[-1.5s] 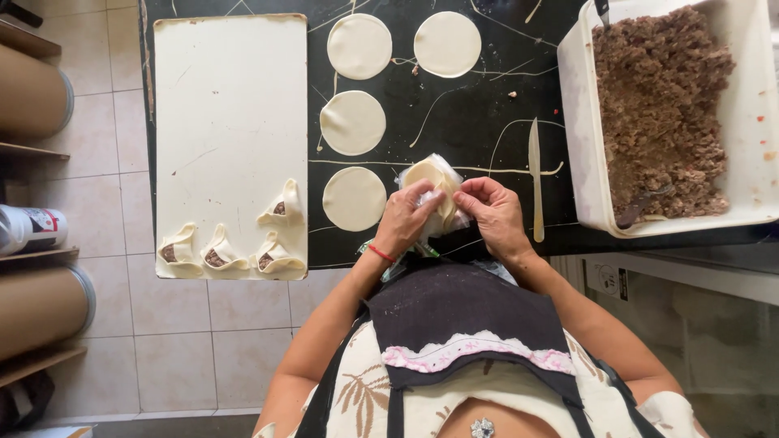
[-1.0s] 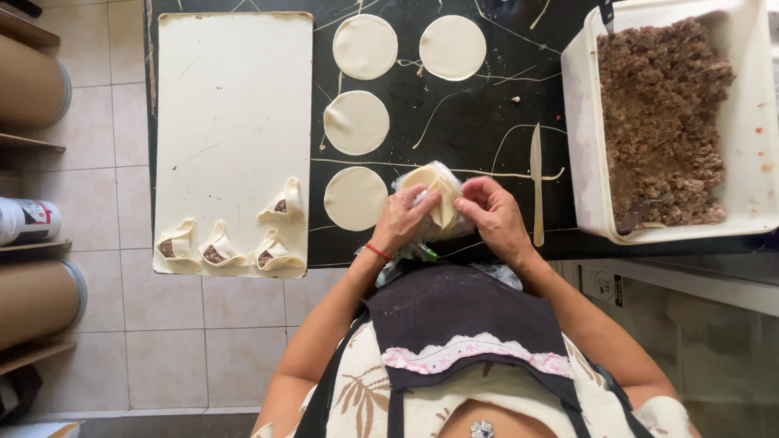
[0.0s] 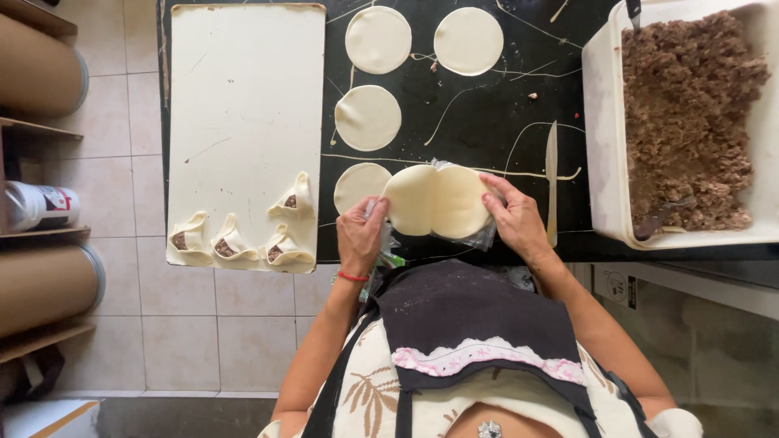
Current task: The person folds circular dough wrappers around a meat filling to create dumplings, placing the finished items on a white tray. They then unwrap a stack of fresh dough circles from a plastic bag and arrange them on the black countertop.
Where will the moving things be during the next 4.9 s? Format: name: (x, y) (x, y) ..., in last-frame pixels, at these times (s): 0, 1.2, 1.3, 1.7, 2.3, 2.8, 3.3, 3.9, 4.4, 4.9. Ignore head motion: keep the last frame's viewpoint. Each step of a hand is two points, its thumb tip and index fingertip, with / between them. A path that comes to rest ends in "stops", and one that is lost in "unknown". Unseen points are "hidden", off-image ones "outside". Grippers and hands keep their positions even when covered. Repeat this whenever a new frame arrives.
stack of dough circles: (460, 202) (456, 209) (459, 209) (457, 211) (449, 212) (455, 206) (455, 206) (456, 201) (454, 208) (450, 219)
round dough wrapper: (408, 201) (410, 214) (413, 214) (419, 222) (408, 235) (387, 240) (416, 146) (467, 111) stops
clear plastic bag with green print: (385, 252) (377, 279) (374, 285) (361, 228) (354, 284) (309, 265) (337, 186) (374, 203) (389, 220) (386, 242)
left hand: (387, 203)/(392, 206) (404, 235)/(398, 230) (405, 240)/(395, 234) (426, 189)/(416, 171) (396, 229)/(391, 219) (376, 236)/(384, 216) (395, 135)/(397, 119) (436, 177)/(438, 169) (423, 195)/(436, 188) (432, 200)/(434, 203)
right hand: (483, 193)/(478, 172) (441, 191)/(436, 173) (441, 190)/(437, 176) (439, 183)/(439, 184) (439, 182)/(434, 178) (393, 224)/(385, 219) (436, 130)/(431, 129) (460, 192)/(456, 181) (450, 196)/(449, 180) (454, 191)/(441, 185)

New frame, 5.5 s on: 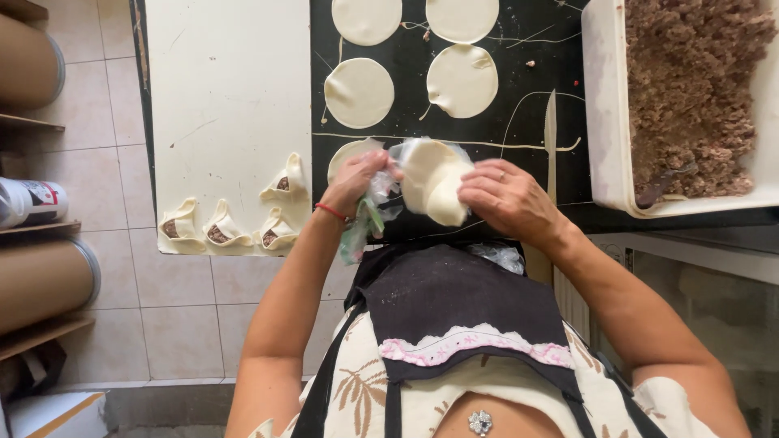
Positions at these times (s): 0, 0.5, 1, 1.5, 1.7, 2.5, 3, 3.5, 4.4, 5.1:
stack of dough circles: (428, 176) (429, 176) (427, 178) (436, 180) (436, 179) (416, 184) (421, 185) (423, 183) (416, 186) (417, 184)
round dough wrapper: (447, 195) (503, 171) (513, 158) stops
round dough wrapper: hidden hidden hidden hidden hidden hidden hidden hidden (431, 185) (435, 12)
clear plastic bag with green print: (366, 217) (350, 223) (352, 205) (397, 228) (391, 228) (359, 233) (346, 229) (349, 229) (354, 229) (330, 213)
left hand: (387, 153)/(393, 167) (366, 199)/(363, 190) (406, 158)/(404, 148) (419, 174)/(422, 181) (412, 176)/(412, 177) (390, 187)/(384, 171) (390, 182)/(385, 166) (387, 186)/(401, 174) (392, 171)/(380, 165) (399, 182)/(408, 179)
right hand: (465, 198)/(457, 197) (508, 152)/(504, 139) (427, 186)/(422, 173) (416, 184)/(427, 149) (420, 177)/(420, 154) (420, 200)/(416, 198) (513, 195)/(516, 194) (410, 183)/(404, 172) (429, 180)/(434, 170) outside

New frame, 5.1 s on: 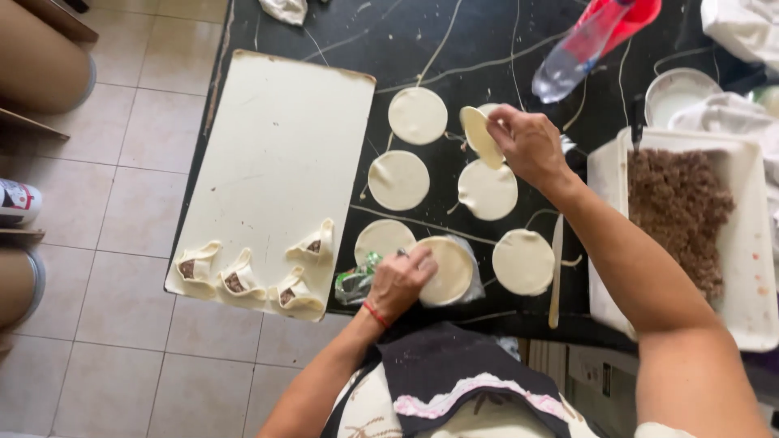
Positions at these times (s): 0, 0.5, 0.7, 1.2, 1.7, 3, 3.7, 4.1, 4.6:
round dough wrapper: (482, 136) hidden hidden hidden hidden (465, 86) stops
round dough wrapper: hidden hidden hidden hidden hidden (397, 51) (419, 62) stops
clear plastic bag with green print: (357, 282) (404, 303) (319, 296) (359, 273) (396, 316) (353, 337) (385, 260) (435, 327) (474, 355)
left hand: (427, 265)/(435, 264) (411, 270)/(410, 272) (401, 263)/(388, 242) (424, 259)/(428, 258) (431, 272)/(431, 273) (349, 316)/(358, 332) (387, 243)/(389, 217) (443, 316)/(452, 297) (458, 357)/(464, 352)

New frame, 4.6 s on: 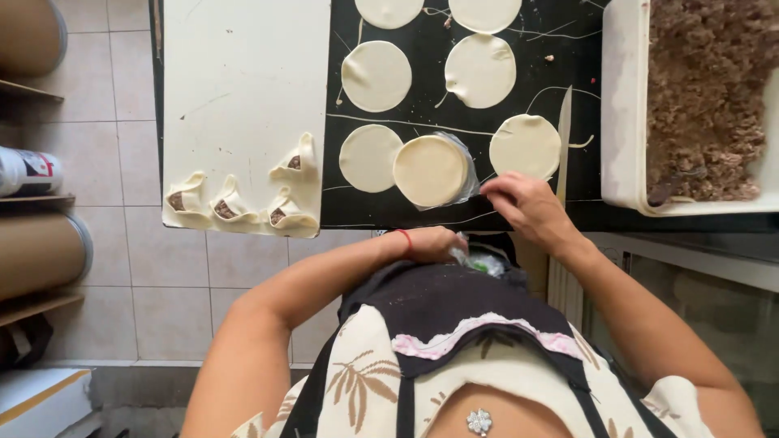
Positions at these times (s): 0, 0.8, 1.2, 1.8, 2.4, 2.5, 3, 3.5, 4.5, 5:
stack of dough circles: (430, 170) (431, 169) (430, 169) (421, 166) (417, 161) (414, 162) (423, 162) (431, 169) (426, 172) (423, 163)
round dough wrapper: hidden hidden hidden hidden hidden hidden (406, 156) (381, 165) outside outside
left hand: (461, 262)/(468, 257) (454, 251)/(446, 254) (469, 267)/(466, 268) (444, 255)/(461, 255) (452, 177)/(437, 161) (445, 176)/(432, 159) (419, 168)/(419, 159) (361, 157)/(367, 157) outside (367, 18)/(365, 16)
right hand: (487, 196)/(479, 188) (473, 182)/(482, 181) (468, 175)/(473, 177) (461, 169)/(456, 171) (452, 169)/(446, 168) (446, 171)/(441, 168) (430, 167)/(424, 164) (469, 171)/(462, 170) (469, 171)/(452, 169) (455, 170)/(453, 174)

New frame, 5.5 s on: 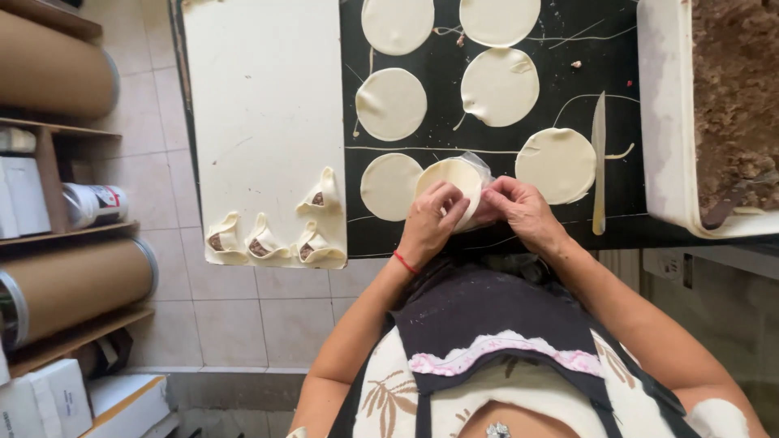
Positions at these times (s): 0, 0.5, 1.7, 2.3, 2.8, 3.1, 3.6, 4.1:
stack of dough circles: (449, 190) (449, 196) (450, 203) (461, 196) (470, 186) (471, 185) (456, 190) (446, 189)
round dough wrapper: hidden (449, 197) (396, 202) outside outside outside hidden hidden
crumpled clear plastic sheets: hidden hidden (370, 257) outside outside (346, 9) (357, 226) (396, 238)
left hand: (470, 201)/(462, 204) (460, 208)/(456, 213) (375, 210)/(385, 202) outside outside (495, 155)/(512, 98) (423, 226)/(419, 231) (480, 215)/(456, 210)
right hand: (481, 192)/(481, 198) (474, 191)/(473, 192) (470, 192)/(460, 201) (486, 198)/(491, 206) (499, 181)/(503, 189) (501, 168)/(503, 181) (498, 189)/(506, 178) (478, 193)/(475, 196)

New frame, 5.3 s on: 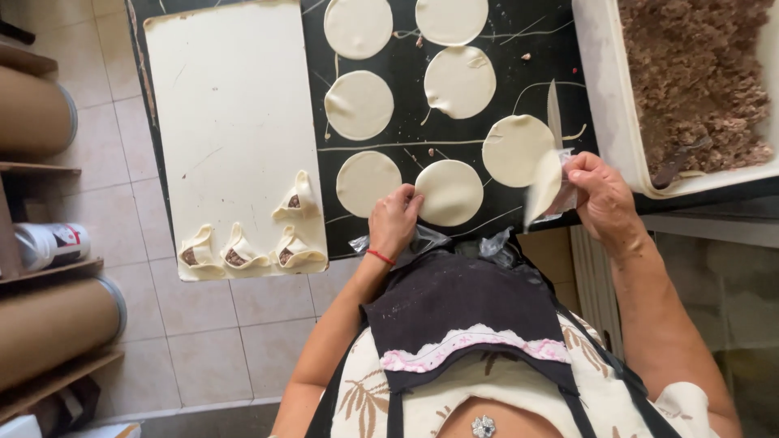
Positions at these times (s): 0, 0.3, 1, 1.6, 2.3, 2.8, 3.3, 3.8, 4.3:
round dough wrapper: (544, 187) (504, 198) (478, 190) (461, 203) (512, 79) (523, 41) (509, 80) hidden hidden
crumpled clear plastic sheets: (408, 241) (379, 230) (455, 239) (402, 264) (373, 282) (402, 287) (441, 295) (464, 313) hidden
left hand: (422, 198)/(419, 198) (462, 203)/(443, 167) (474, 190)/(478, 186) (376, 233)/(385, 252) (375, 268)/(373, 261) (367, 314)/(371, 330) (432, 286)/(446, 277) (446, 327)/(452, 307) (458, 332)/(457, 323)
right hand: (567, 174)/(569, 181) (519, 169)/(516, 177) (469, 185)/(476, 170) (480, 163)/(468, 155) (524, 45)/(512, 45) (529, 44)/(522, 24) (445, 278)/(442, 269) (468, 329)/(467, 319) (446, 336)/(443, 324)

